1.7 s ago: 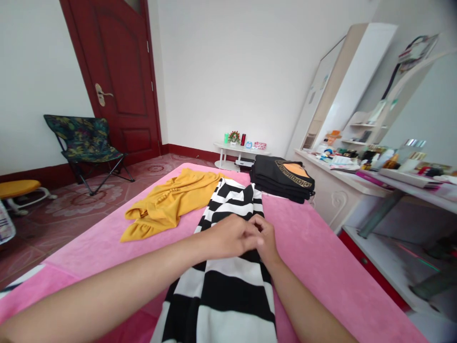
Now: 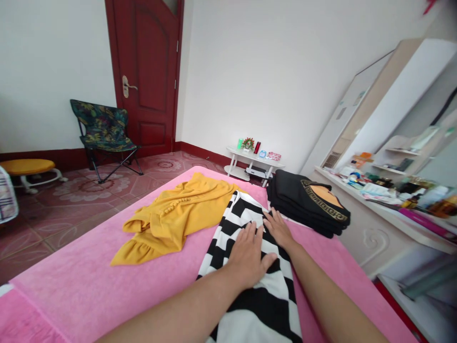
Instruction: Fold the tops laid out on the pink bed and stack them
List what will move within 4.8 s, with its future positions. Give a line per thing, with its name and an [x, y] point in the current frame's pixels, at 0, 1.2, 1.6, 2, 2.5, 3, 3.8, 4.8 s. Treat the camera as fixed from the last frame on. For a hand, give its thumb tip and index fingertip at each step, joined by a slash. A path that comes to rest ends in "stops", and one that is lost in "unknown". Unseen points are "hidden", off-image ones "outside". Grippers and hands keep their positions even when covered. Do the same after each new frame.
black and white striped top: [246, 262] outside [292, 333] [250, 261] [251, 257] [255, 254] [253, 254] [254, 258]
left hand: [275, 255]/[263, 227] outside [254, 297]/[242, 293] [236, 213]/[232, 215] [236, 213]/[229, 211] [252, 298]/[262, 263] [259, 244]/[256, 229] [257, 229]/[255, 217]
right hand: [265, 222]/[264, 213] outside unknown

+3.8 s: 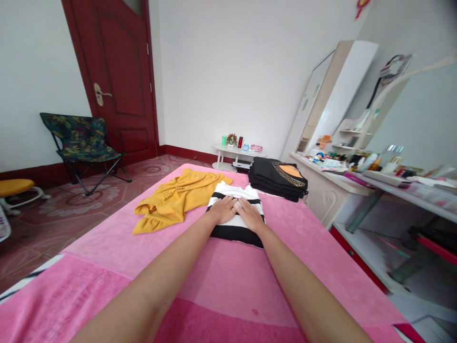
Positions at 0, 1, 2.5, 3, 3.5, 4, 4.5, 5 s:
black and white striped top: [236, 215] [239, 220] [238, 217] [234, 206] [235, 212] stops
left hand: [239, 206]/[238, 199] [239, 199]/[237, 193] [231, 185]/[221, 172] [215, 207]/[223, 202] [221, 194]/[229, 194] [237, 207]/[234, 196] stops
right hand: [237, 205]/[239, 199] [241, 196]/[242, 197] [247, 188]/[252, 188] [253, 219]/[249, 207] unknown

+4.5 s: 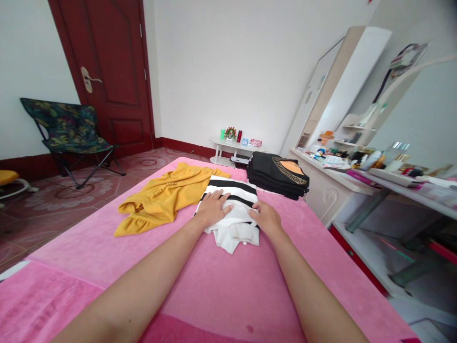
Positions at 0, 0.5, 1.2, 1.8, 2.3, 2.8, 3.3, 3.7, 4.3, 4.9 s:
left hand: [232, 206]/[231, 194] [232, 206]/[231, 194] [233, 227]/[241, 211] [230, 200]/[232, 203] [233, 201]/[240, 194] [232, 193]/[240, 193] [236, 216]/[240, 200] [235, 212]/[236, 196] [232, 201]/[237, 202] [232, 209]/[227, 212]
right hand: [251, 211]/[254, 208] [269, 226]/[262, 219] [254, 216]/[247, 212] [242, 251]/[242, 234] [251, 213]/[248, 211] [241, 212]/[237, 211] [241, 214]/[244, 202] [249, 210]/[250, 209] [237, 215]/[236, 210] [237, 238]/[229, 230]

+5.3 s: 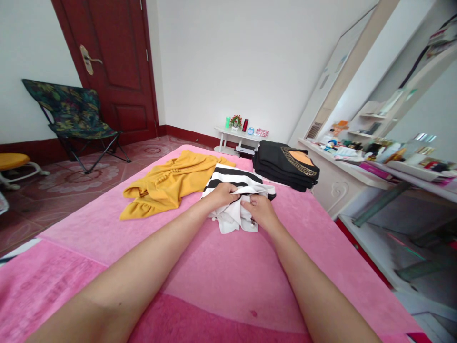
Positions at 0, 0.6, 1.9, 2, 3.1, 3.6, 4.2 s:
left hand: [238, 197]/[233, 201] [236, 216]/[243, 215] [251, 216]/[247, 188] [251, 216]/[247, 188] [251, 216]/[247, 189] [251, 217]/[247, 189] [251, 218]/[248, 192]

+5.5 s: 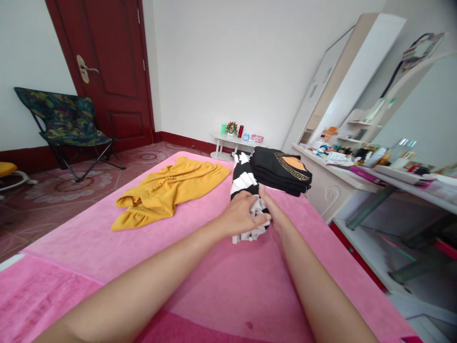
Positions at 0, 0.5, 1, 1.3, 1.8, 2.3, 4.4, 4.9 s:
black and white striped top: [246, 191] [274, 199] [296, 205] [305, 208] [314, 219] [309, 216] stops
left hand: [268, 217]/[261, 204] [228, 191]/[233, 191] [227, 197]/[230, 195] [228, 198]/[230, 197] stops

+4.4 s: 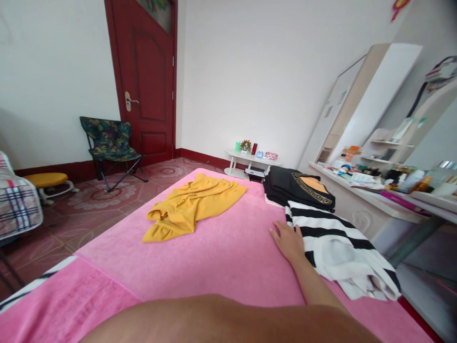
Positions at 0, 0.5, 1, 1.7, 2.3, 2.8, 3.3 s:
mustard yellow top: [193, 202] [193, 202] [193, 202] [193, 202] [225, 221] [242, 232] [234, 238]
right hand: [272, 228]/[274, 223] [272, 228]/[273, 223] [272, 228]/[273, 223] [272, 228]/[272, 223] [272, 233]/[268, 217] [283, 219]/[281, 213] [238, 238]/[241, 214]

